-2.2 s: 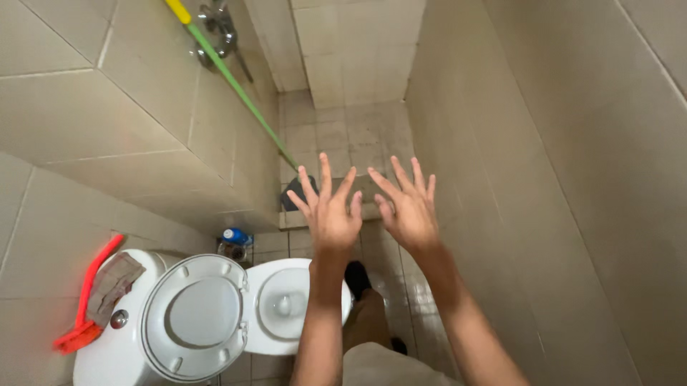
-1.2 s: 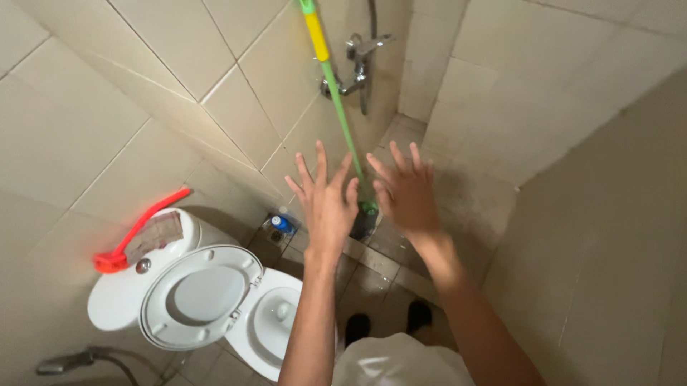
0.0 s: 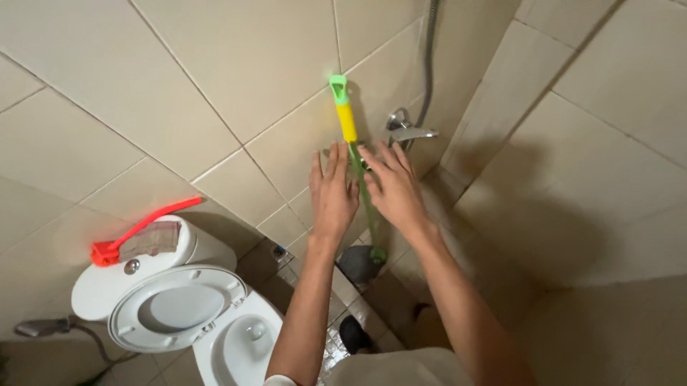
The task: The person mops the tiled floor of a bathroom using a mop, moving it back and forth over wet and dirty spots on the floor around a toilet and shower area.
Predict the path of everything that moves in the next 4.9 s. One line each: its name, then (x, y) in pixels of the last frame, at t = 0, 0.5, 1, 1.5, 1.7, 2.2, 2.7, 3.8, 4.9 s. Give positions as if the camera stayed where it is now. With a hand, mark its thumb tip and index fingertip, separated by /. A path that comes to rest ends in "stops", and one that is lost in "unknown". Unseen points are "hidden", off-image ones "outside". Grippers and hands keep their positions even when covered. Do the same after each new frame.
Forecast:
green and yellow mop with grey head: (359, 172) (359, 182) (372, 192) (381, 235) (384, 253) (408, 319) (400, 359) outside outside
left hand: (353, 185)/(343, 142) (358, 157)/(337, 127) (372, 165)/(362, 137) (383, 222)/(383, 195) (387, 252)/(389, 227) (416, 382)/(422, 359) outside outside outside
right hand: (368, 178)/(361, 148) (361, 144)/(354, 109) (365, 144)/(374, 115) (378, 211)/(401, 190) (382, 249)/(407, 229) outside/(445, 381) outside outside outside

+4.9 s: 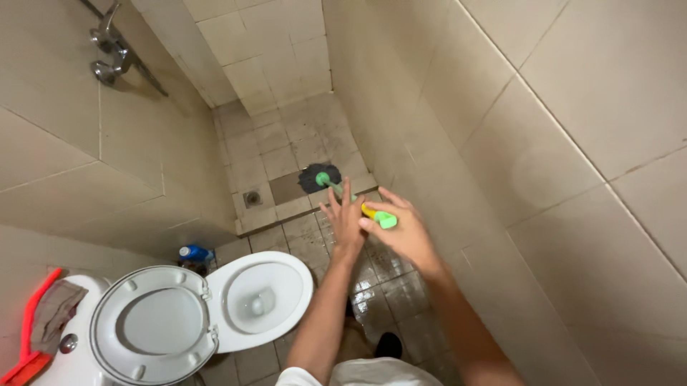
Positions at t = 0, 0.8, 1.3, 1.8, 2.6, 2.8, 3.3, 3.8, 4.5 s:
green and yellow mop with grey head: (352, 199) (340, 169) (348, 161) (334, 135) (309, 90) (302, 75) (269, 61) (247, 25) outside
left hand: (367, 211)/(367, 200) (355, 175)/(356, 166) (365, 167)/(367, 162) (350, 145)/(346, 136) (323, 101)/(318, 97) (316, 86)/(313, 81) (293, 68)/(277, 60) (265, 32)/(237, 37) outside
right hand: (363, 224)/(368, 203) (349, 183)/(347, 157) (362, 177)/(361, 151) (339, 142)/(340, 115) (308, 96)/(307, 72) (297, 80)/(297, 55) (255, 44)/(248, 22) (227, 6)/outside outside

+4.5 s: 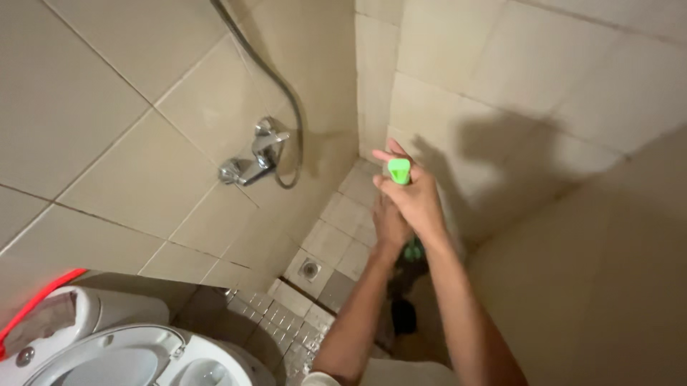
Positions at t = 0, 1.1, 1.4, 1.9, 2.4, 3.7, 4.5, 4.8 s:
green and yellow mop with grey head: (404, 204) (341, 187) (335, 172) (331, 162) (358, 136) (356, 169) (384, 113) (397, 89)
left hand: (418, 205)/(407, 187) (350, 198)/(341, 179) (345, 180)/(336, 166) (342, 179)/(336, 162) (362, 163)/(354, 151) (360, 196)/(347, 185) (385, 143)/(372, 132) (398, 118)/(378, 106)
right hand: (379, 181)/(377, 156) (347, 163)/(338, 150) (337, 141)/(321, 118) (331, 115)/(331, 75) (371, 70)/(335, 32) (373, 99)/(334, 75) (406, 39)/(370, 3) (417, 28)/outside

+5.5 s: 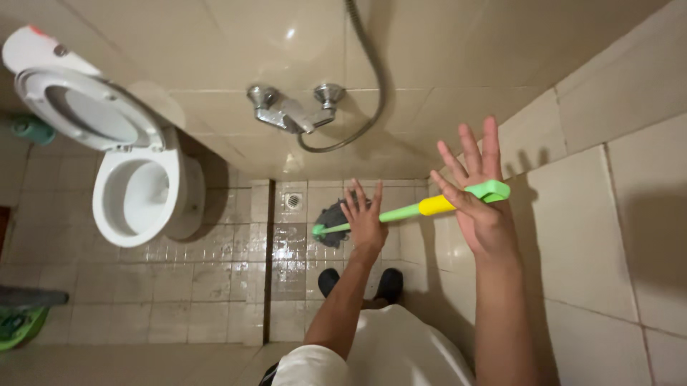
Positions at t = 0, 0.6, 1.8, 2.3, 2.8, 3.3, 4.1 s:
green and yellow mop with grey head: (386, 217) (353, 235) (422, 220) (372, 216) (335, 214) (385, 223) (428, 244)
left hand: (377, 224)/(380, 182) (349, 240)/(340, 206) (416, 224)/(425, 198) (363, 221)/(371, 199) (332, 213)/(331, 194) (377, 226)/(374, 191) (430, 248)/(435, 215)
right hand: (447, 189)/(491, 120) (405, 217)/(417, 153) (479, 222)/(495, 169) (424, 218)/(428, 163) (368, 229)/(360, 200) (446, 221)/(482, 149) (457, 243)/(463, 184)

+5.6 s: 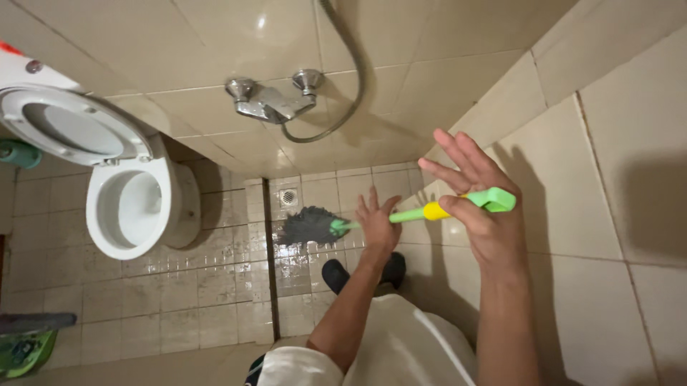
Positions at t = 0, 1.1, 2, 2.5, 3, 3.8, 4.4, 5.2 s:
green and yellow mop with grey head: (395, 218) (387, 217) (375, 208) (432, 212) (412, 212) (344, 220) (305, 216) (242, 205)
left hand: (395, 216)/(399, 197) (374, 221)/(384, 188) (382, 204)/(357, 171) (441, 209)/(423, 171) (417, 216)/(415, 175) (336, 218)/(339, 192) (312, 215)/(305, 198) (265, 201)/(240, 188)
right hand: (446, 203)/(459, 135) (443, 218)/(461, 154) (480, 175)/(496, 129) (503, 194)/(540, 120) (435, 215)/(430, 158) (385, 221)/(382, 170) (321, 195)/(313, 166) (188, 200)/(149, 169)

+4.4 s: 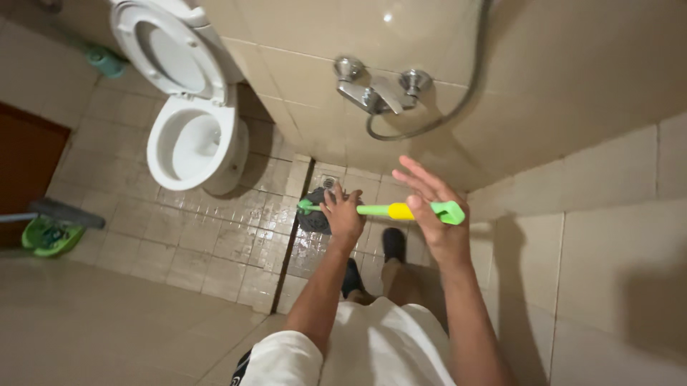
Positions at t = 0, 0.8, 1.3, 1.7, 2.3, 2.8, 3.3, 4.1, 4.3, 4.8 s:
green and yellow mop with grey head: (365, 210) (317, 180) (317, 209) (310, 259) (305, 237) (321, 153) (335, 117) (319, 179) (312, 202) (305, 249)
left hand: (361, 211)/(360, 192) (328, 182)/(310, 162) (326, 214)/(318, 194) (321, 263)/(297, 240) (317, 238)/(294, 225) (332, 163)/(309, 149) (347, 132)/(314, 120) (329, 186)/(316, 172) (323, 206)/(312, 193) (316, 250)/(303, 241)
right hand: (412, 199)/(411, 168) (293, 160)/(269, 118) (321, 172)/(285, 126) (317, 228)/(287, 188) (308, 184)/(269, 132) (331, 85)/(274, 25) (348, 80)/(287, 43) (335, 122)/(292, 75) (330, 149)/(288, 105) (322, 205)/(280, 186)

